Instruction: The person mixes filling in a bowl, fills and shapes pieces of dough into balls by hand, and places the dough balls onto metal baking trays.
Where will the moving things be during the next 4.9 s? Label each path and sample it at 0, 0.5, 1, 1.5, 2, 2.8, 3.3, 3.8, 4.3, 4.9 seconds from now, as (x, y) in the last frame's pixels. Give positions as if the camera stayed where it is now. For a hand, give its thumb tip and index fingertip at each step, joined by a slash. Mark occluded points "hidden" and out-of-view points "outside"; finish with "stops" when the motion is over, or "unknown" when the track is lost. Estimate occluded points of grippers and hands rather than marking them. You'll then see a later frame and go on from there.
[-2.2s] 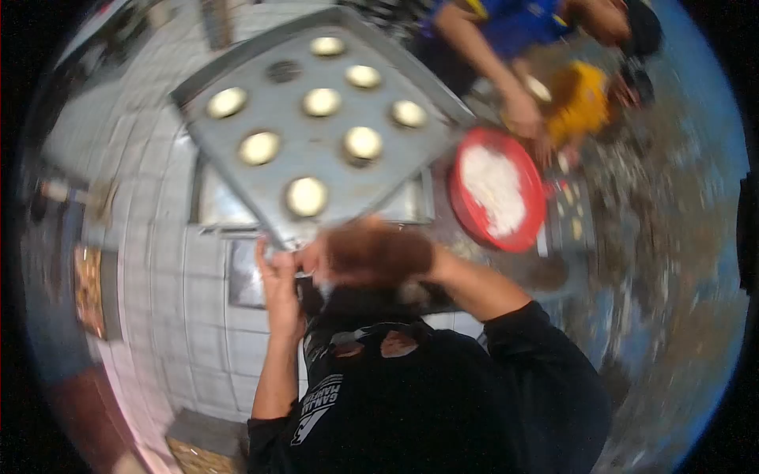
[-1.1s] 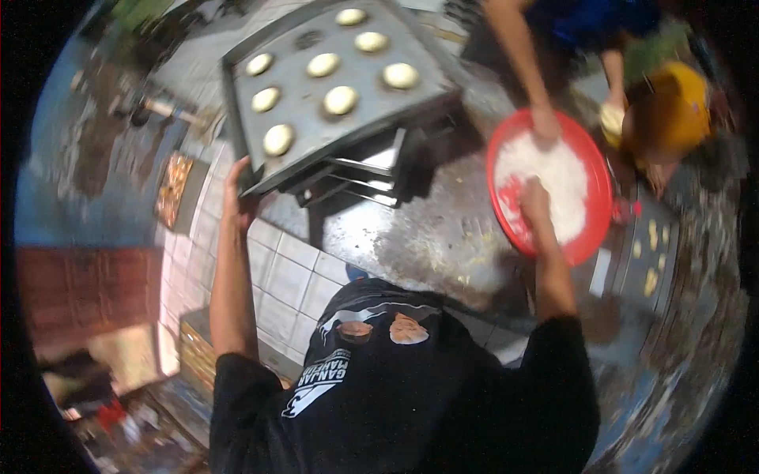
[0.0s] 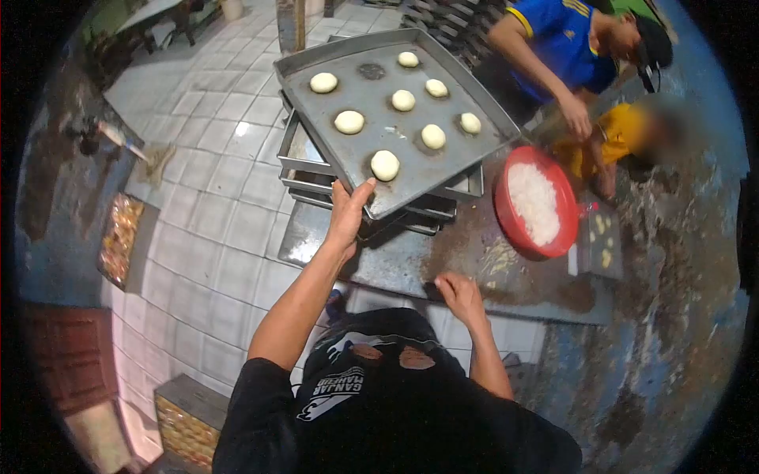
dark metal baking tray with dough balls: (394, 118) (407, 113) (401, 113) (401, 113) (401, 113) (394, 117) (185, 188) (173, 223) (239, 206) (246, 207)
left hand: (366, 183)/(355, 176) (354, 200)/(356, 195) unknown
right hand: (441, 281)/(442, 281) (431, 341)/(431, 344) (433, 348)/(429, 352) (393, 336)/(390, 340) (403, 364)/(406, 363) (428, 322)/(424, 321) (360, 286)/(356, 272) (255, 230)/(261, 211) (268, 229)/(276, 221) (264, 225)/(267, 216)

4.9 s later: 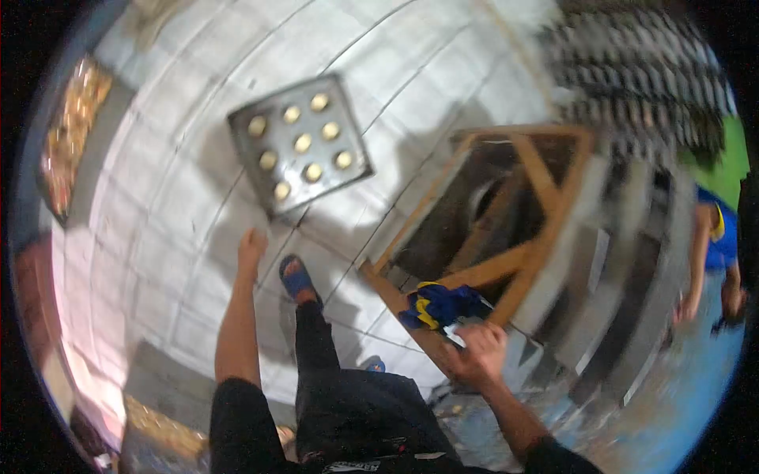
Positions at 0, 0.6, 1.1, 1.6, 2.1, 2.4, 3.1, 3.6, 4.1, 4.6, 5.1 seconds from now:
pale dough ball: (624, 346) (624, 346) (624, 346) (629, 390) (594, 396) (567, 388) (596, 353) (591, 358) (577, 367) (586, 357) (591, 369)
left hand: (262, 237)/(257, 226) (409, 423)/(409, 416) (628, 433)/(638, 422) (633, 392)/(635, 381) (605, 396)/(599, 393) (567, 390)/(570, 379) (602, 361)/(607, 350) (597, 368)/(602, 360) (584, 378)/(588, 371) (595, 368)/(597, 360) (594, 380)/(600, 371)
right hand: (451, 345)/(460, 332) (448, 461)/(439, 453) (635, 351)/(629, 343) (629, 401)/(634, 391) (597, 408)/(600, 400) (584, 393)/(585, 390) (589, 328)/(590, 323) (610, 358)/(608, 355) (595, 368)/(597, 360) (600, 356)/(600, 351) (600, 386)/(608, 377)

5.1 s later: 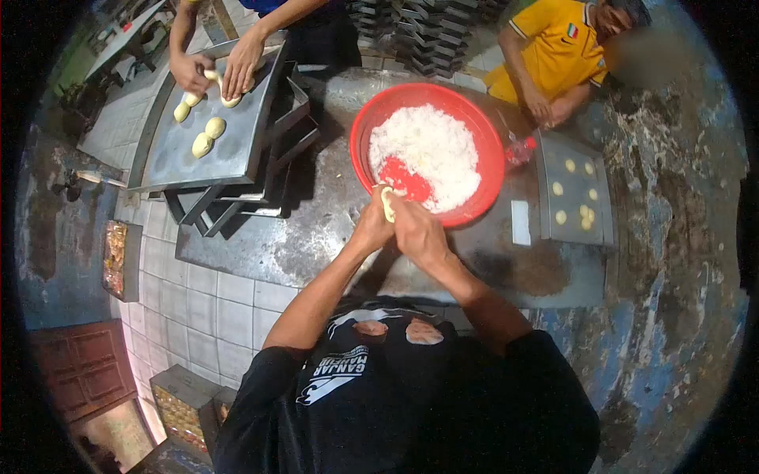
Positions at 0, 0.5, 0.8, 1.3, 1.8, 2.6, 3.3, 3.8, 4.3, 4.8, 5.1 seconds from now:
pale dough ball: (388, 204) (400, 253) (349, 259) (224, 230) (192, 197) (160, 160) stops
pale dough ball: (215, 127) (215, 127) (215, 127) (215, 127) (215, 127) (243, 154) (353, 265) (321, 200) (328, 176) (384, 198) (369, 232)
left hand: (406, 215)/(393, 192) (428, 264)/(425, 244) (365, 266)/(369, 259) (173, 240)/(180, 213) (151, 300)/(153, 294) (195, 158)/(202, 141) (350, 278)/(353, 269) (337, 208)/(325, 179) (340, 178)/(334, 159) (397, 205)/(384, 191) (376, 239)/(372, 227)
right hand: (402, 214)/(403, 186) (425, 259)/(428, 240) (374, 286)/(379, 251) (183, 233)/(187, 236) (147, 175)/(146, 161) (224, 166)/(235, 141) (359, 271)/(358, 259) (375, 162)/(379, 156) (390, 166)/(390, 162) (398, 204)/(390, 187) (400, 225)/(396, 210)

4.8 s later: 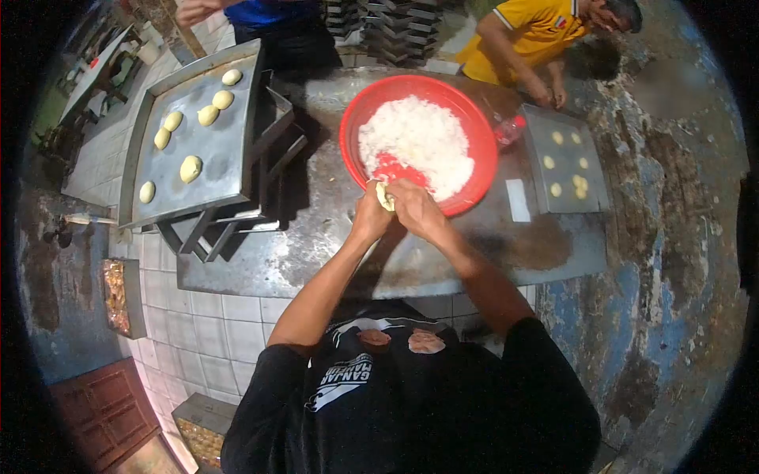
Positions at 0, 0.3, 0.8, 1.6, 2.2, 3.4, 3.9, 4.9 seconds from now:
pale dough ball: (384, 196) (374, 232) (332, 194) (386, 230) (385, 329) (139, 150) (152, 149) (152, 149)
pale dough ball: (190, 168) (190, 168) (190, 168) (190, 168) (190, 168) (190, 168) (190, 168) (351, 260)
left hand: (399, 202)/(383, 189) (382, 238)/(376, 227) (347, 200)/(334, 179) (410, 243)/(405, 230) (410, 333)/(405, 300) (125, 272)/(122, 259) (117, 266)/(116, 256) (324, 261)/(342, 269)
right hand: (400, 200)/(389, 184) (405, 221)/(399, 206) (387, 168)/(388, 166) (424, 241)/(415, 220) (399, 348)/(400, 322) (132, 154)/(134, 135) (127, 148)/(136, 139) (338, 295)/(336, 279)

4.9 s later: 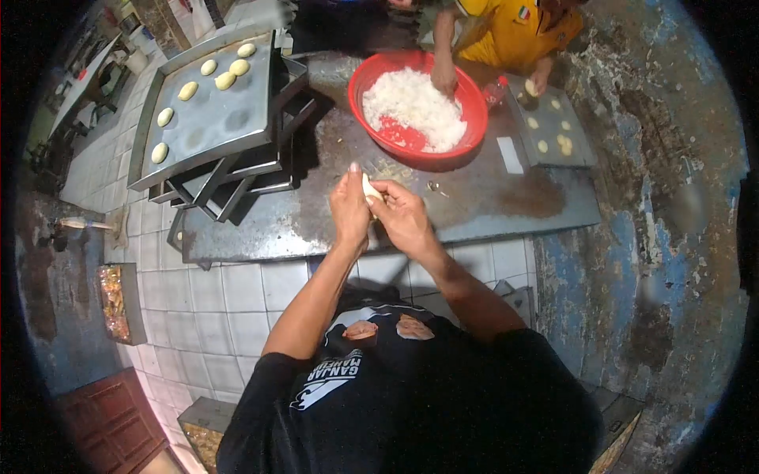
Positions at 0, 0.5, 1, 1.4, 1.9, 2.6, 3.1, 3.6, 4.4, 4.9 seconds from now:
pale dough ball: (370, 190) (361, 178) (341, 132) (391, 130) (415, 183) (384, 219) (322, 197) (191, 122) (190, 137) (190, 137)
pale dough ball: (225, 81) (225, 81) (225, 81) (225, 81) (225, 81) (225, 81) (225, 81) (225, 81) (216, 88) (334, 185)
left hand: (354, 169)/(369, 180) (376, 177)/(371, 158) (356, 121)/(348, 109) (401, 129)/(388, 111) (438, 197)/(430, 172) (415, 222)/(405, 206) (297, 186)/(314, 163) (153, 189)/(147, 175) (150, 166)/(155, 156) (304, 157)/(322, 174)
right hand: (369, 199)/(365, 187) (385, 129)/(384, 124) (386, 112)/(385, 112) (407, 130)/(402, 110) (454, 181)/(459, 156) (409, 218)/(400, 199) (312, 207)/(313, 190) (170, 136)/(176, 117) (205, 90)/(197, 75) (323, 183)/(324, 170)

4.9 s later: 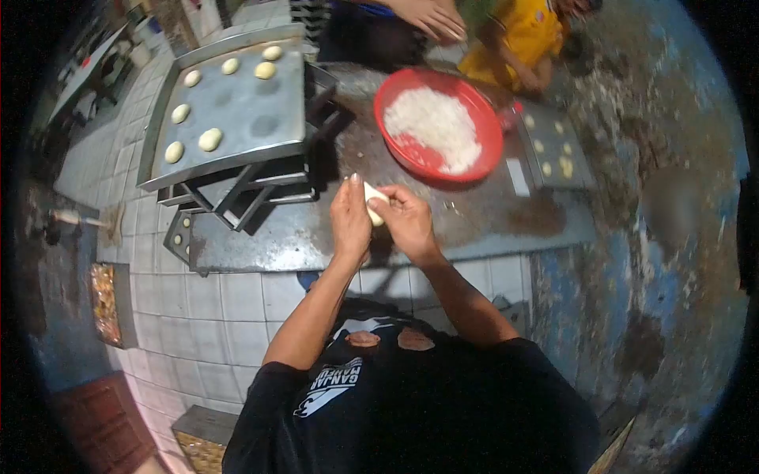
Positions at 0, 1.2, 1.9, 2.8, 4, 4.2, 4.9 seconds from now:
pale dough ball: (375, 204) (364, 149) (421, 149) (444, 148) (285, 181) (258, 109) (258, 125)
left hand: (355, 175)/(369, 193) (382, 147)/(372, 133) (439, 158)/(431, 139) (456, 136)/(455, 132) (273, 163)/(261, 143) (201, 182)/(182, 164) (167, 171)/(158, 151)
right hand: (371, 203)/(371, 189) (399, 138)/(396, 139) (455, 141)/(452, 133) (460, 138)/(458, 132) (275, 151)/(274, 159) (243, 125)/(251, 107) (226, 116)/(233, 100)

